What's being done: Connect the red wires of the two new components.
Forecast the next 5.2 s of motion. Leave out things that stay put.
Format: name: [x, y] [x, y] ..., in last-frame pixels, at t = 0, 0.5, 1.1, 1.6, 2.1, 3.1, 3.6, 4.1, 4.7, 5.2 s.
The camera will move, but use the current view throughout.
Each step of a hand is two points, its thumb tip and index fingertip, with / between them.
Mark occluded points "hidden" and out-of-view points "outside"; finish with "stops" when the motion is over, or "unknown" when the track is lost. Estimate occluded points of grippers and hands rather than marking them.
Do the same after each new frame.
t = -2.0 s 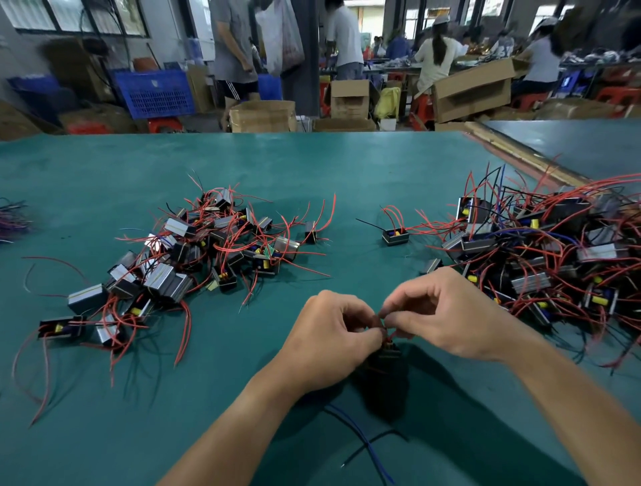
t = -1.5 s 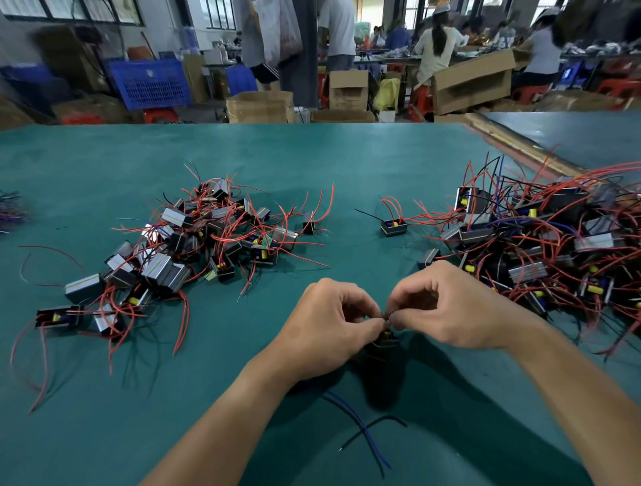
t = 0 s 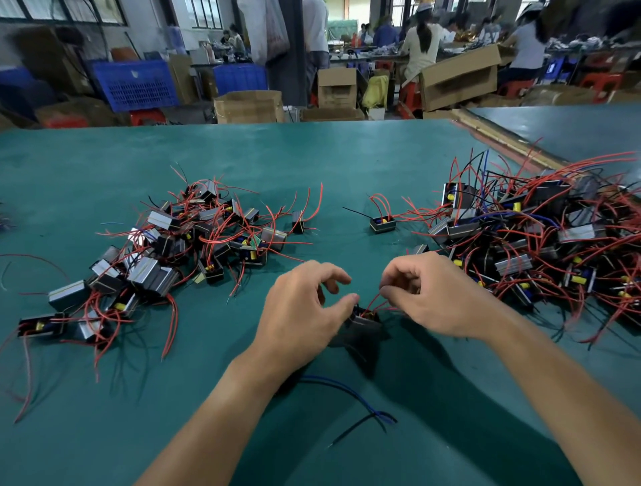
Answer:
black module with yellow part and red wires: [363, 319] [374, 310] [368, 320] [371, 327] [370, 328] [375, 331] [373, 332] [372, 336] [383, 341] [385, 336]
left hand: [359, 293]/[352, 289] [357, 320]/[360, 320] [335, 306]/[371, 288] [357, 299]/[367, 303] [371, 312]/[368, 310] [367, 309]/[374, 313] [366, 307]/[369, 307] [371, 316]/[372, 321] [384, 323]/[375, 333] [382, 317]/[381, 321]
right hand: [378, 289]/[385, 297] [378, 286]/[384, 293] [368, 294]/[372, 300] [363, 301]/[368, 297] [360, 300]/[369, 306] [367, 300]/[377, 312] [373, 307]/[371, 313] [371, 324]/[362, 314] [369, 330]/[376, 330] [370, 309]/[380, 318]

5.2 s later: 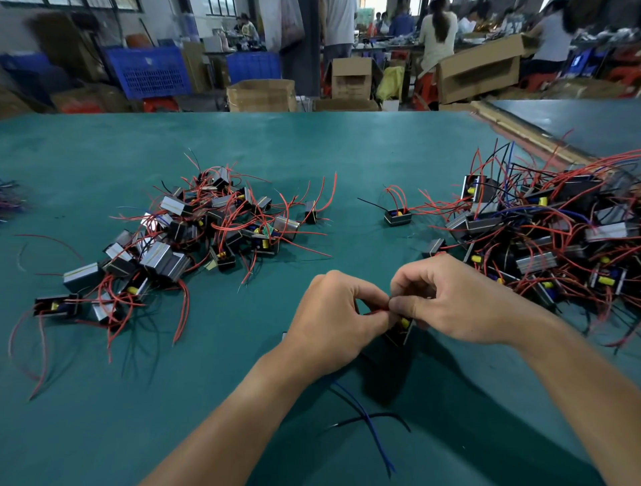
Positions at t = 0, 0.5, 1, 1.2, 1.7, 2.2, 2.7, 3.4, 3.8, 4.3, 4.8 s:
black module with yellow part and red wires: [401, 330] [403, 331] [403, 331] [400, 322] [388, 326] [392, 331] [386, 334] [391, 331] [394, 340] [392, 356] [389, 366]
black module with blue and red wires: hidden [286, 339] [288, 340] [290, 344] [294, 359] [299, 374] [295, 376] [294, 372] [294, 369] [292, 369] [288, 370]
left hand: [398, 311]/[397, 314] [401, 313]/[395, 321] [402, 313]/[399, 323] [403, 308]/[396, 310] [389, 299]/[394, 311] [383, 302]/[389, 314] [382, 300]/[386, 315] [389, 301]/[392, 309] [386, 304]/[389, 318] [389, 312]/[393, 329] [390, 321]/[386, 338]
right hand: [385, 302]/[396, 311] [399, 311]/[394, 312] [395, 309]/[401, 319] [394, 299]/[403, 314] [390, 292]/[395, 306] [383, 292]/[384, 294] [387, 298]/[390, 307] [393, 297]/[404, 310] [386, 299]/[386, 292] [388, 313]/[387, 304] [395, 328]/[391, 315]

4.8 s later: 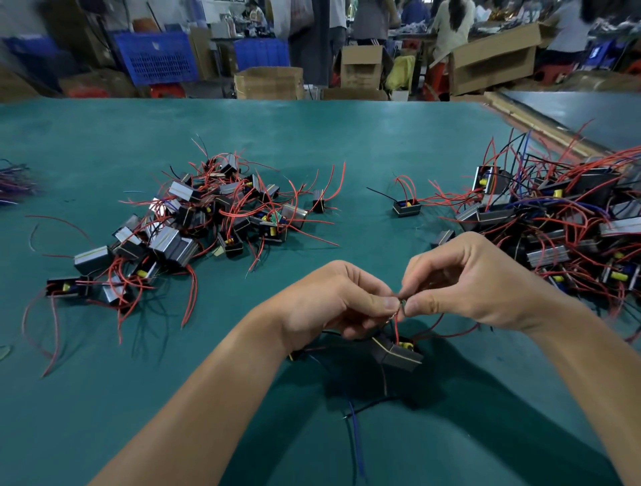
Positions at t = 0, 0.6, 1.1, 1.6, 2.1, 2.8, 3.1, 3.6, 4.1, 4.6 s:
black module with yellow part and red wires: [398, 353] [403, 329] [402, 324] [397, 322] [397, 322] [381, 307] [374, 296] [373, 292] [383, 283] [490, 114]
black module with blue and red wires: [296, 354] hidden hidden hidden hidden [299, 354] [299, 353] [299, 353] [305, 349] [425, 197]
left hand: [399, 309]/[395, 325] [395, 293]/[396, 299] [395, 287]/[391, 298] [392, 288]/[391, 301] [393, 291]/[393, 301] [379, 274]/[382, 285] [373, 262]/[375, 276] [364, 262]/[378, 269] [382, 259]/[388, 269] [313, 250]/[320, 255]
right hand: [405, 315]/[401, 302] [396, 291]/[415, 302] [397, 286]/[410, 288] [394, 285]/[408, 300] [393, 286]/[410, 306] [402, 261]/[408, 274] [381, 294]/[392, 280] [372, 306]/[382, 297] [363, 304]/[368, 272] [464, 123]/[459, 143]

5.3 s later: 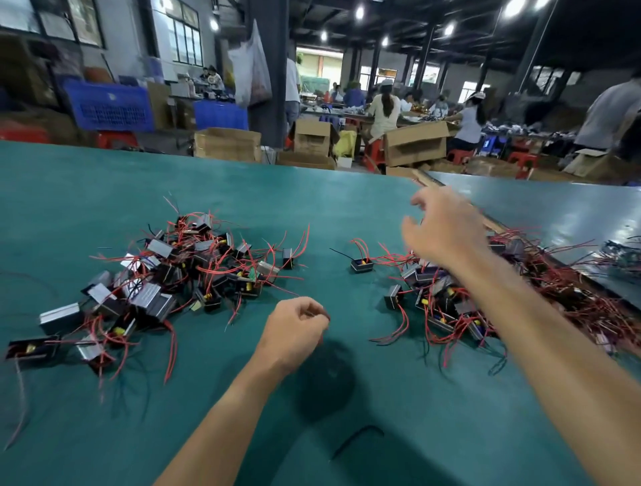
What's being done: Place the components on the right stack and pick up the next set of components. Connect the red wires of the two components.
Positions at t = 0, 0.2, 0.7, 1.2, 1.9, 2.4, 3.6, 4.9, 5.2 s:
black module with red wires and a black lead: [362, 266] [349, 264] [319, 261] [331, 328] [345, 338] [350, 328] [379, 321] [379, 321] [380, 332]
small black module with red wires: [247, 289] [247, 289] [247, 289] [247, 289] [247, 289] [249, 297] [312, 333] [328, 353] [329, 356]
left hand: [323, 322]/[328, 328] [321, 326]/[323, 336] [288, 300]/[273, 282] [275, 303]/[280, 289] [239, 314]/[240, 272] [241, 307]/[239, 288] [304, 327]/[306, 311] [332, 315]/[325, 344] [337, 332]/[334, 331]
right hand: [406, 218]/[412, 203] [338, 274]/[342, 254] [323, 269]/[317, 267] [320, 341]/[310, 306] [330, 348]/[320, 314] [329, 336]/[326, 318] [372, 295]/[357, 266] [361, 273]/[352, 278] [350, 320]/[344, 312]

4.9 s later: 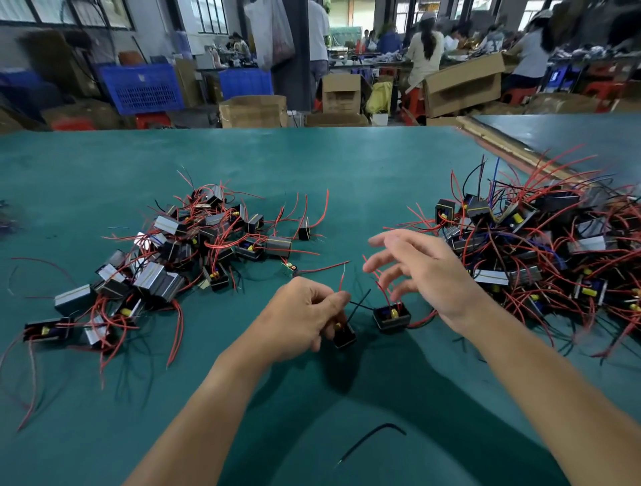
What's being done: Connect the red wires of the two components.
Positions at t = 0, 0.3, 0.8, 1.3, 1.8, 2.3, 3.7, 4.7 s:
black module with red wires and a black lead: [392, 317] [393, 318] [385, 318] [378, 318] [384, 327] [392, 327] [383, 335] [388, 339]
left hand: [347, 291]/[339, 324] [353, 310]/[348, 310] [373, 336]/[357, 330] [334, 302]/[335, 300] [320, 297]/[332, 284] [330, 286]/[327, 291] [349, 282]/[350, 287] [345, 272]/[337, 265]
right hand: [379, 241]/[370, 247] [370, 296]/[362, 287] [372, 306]/[356, 303] [368, 288]/[357, 269] [378, 283]/[363, 272] [365, 276]/[365, 285] [351, 286]/[353, 285] [356, 285]/[358, 276]

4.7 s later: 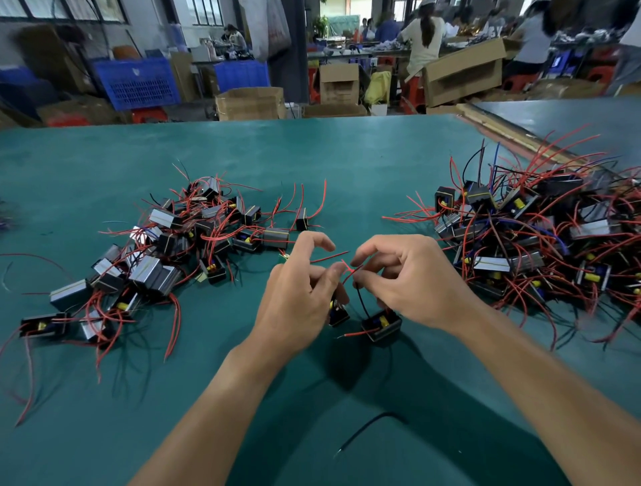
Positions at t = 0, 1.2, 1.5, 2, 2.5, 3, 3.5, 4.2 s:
left hand: [342, 261]/[334, 254] [334, 283]/[353, 276] [356, 288]/[357, 285] [352, 285]/[361, 289] [351, 275]/[367, 272] [345, 286]/[349, 300] [358, 283]/[359, 283] [354, 286]/[356, 283]
right hand: [354, 273]/[355, 265] [350, 275]/[346, 276] [353, 270]/[355, 274] [364, 269]/[368, 276] [356, 274]/[359, 278] [357, 277]/[357, 279] [356, 272]/[352, 275] [356, 276]/[349, 278]

